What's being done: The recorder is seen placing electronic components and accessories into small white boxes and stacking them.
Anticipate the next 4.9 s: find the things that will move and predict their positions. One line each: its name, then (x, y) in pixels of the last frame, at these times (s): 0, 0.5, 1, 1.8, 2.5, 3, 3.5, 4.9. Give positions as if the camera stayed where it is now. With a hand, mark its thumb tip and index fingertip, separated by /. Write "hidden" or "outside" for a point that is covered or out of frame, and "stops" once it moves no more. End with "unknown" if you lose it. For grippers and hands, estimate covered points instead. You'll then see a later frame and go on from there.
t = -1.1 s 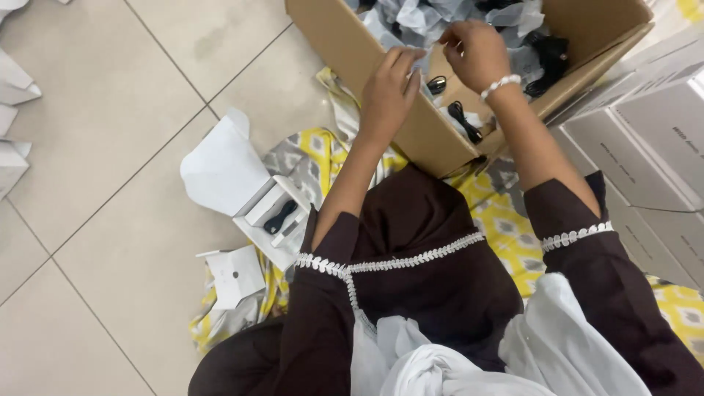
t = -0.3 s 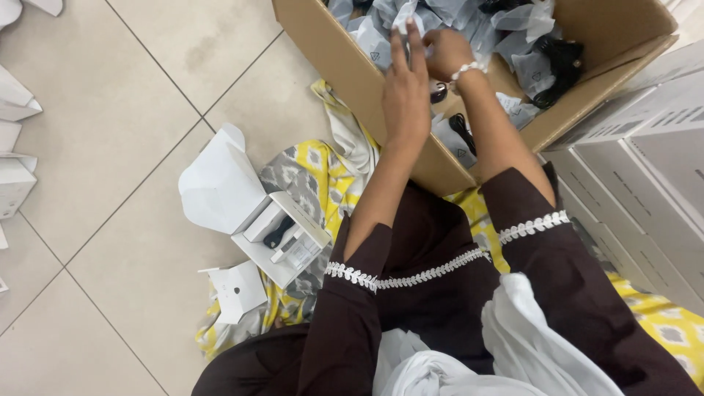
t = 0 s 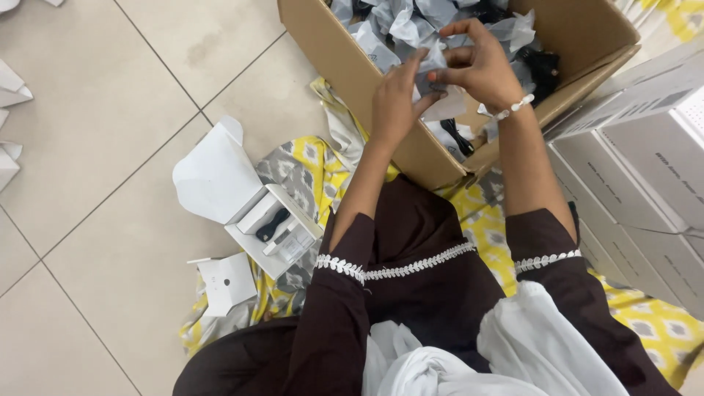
small component in translucent plastic bag: (437, 79) (365, 166) (333, 219) (326, 227) (309, 215) (304, 212) (300, 212) hidden
white cardboard insert with round hole: (227, 283) (227, 283) (227, 283) (227, 283) (227, 283) (227, 283) (227, 283) (280, 232)
left hand: (445, 97)/(418, 44) (357, 193)/(342, 172) (341, 235)/(315, 208) (326, 232)/(308, 220) (296, 220)/(298, 219) (295, 222)/(297, 221) (306, 236)/(281, 221) (292, 257)/(266, 212)
right hand: (433, 80)/(445, 36) (374, 146)/(371, 141) (328, 203)/(327, 191) (338, 238)/(329, 213) (321, 227)/(307, 205) (316, 212)/(302, 197) (311, 210)/(301, 197) (325, 229)/(288, 185)

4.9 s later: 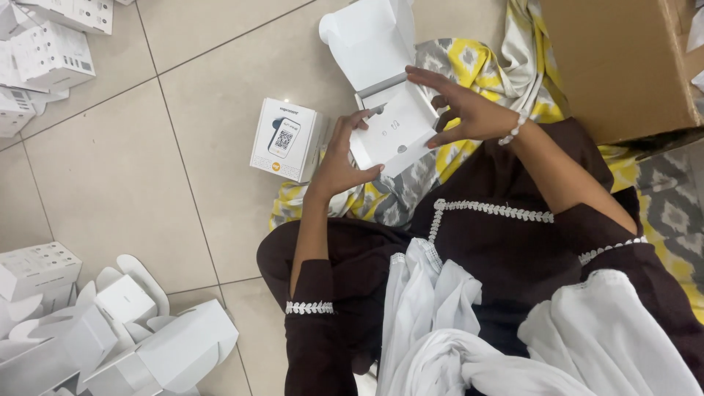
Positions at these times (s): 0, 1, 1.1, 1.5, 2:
white cardboard insert with round hole: (394, 132) (395, 122) (394, 122) (387, 124) (385, 105)
left hand: (381, 169)/(367, 112) (375, 155)/(361, 103) (374, 153)/(359, 101) (378, 148)/(344, 98) (382, 131)/(343, 90)
right hand: (429, 146)/(406, 83) (432, 134)/(408, 91) (429, 135)/(408, 91) (419, 124)/(405, 77) (405, 126)/(409, 62)

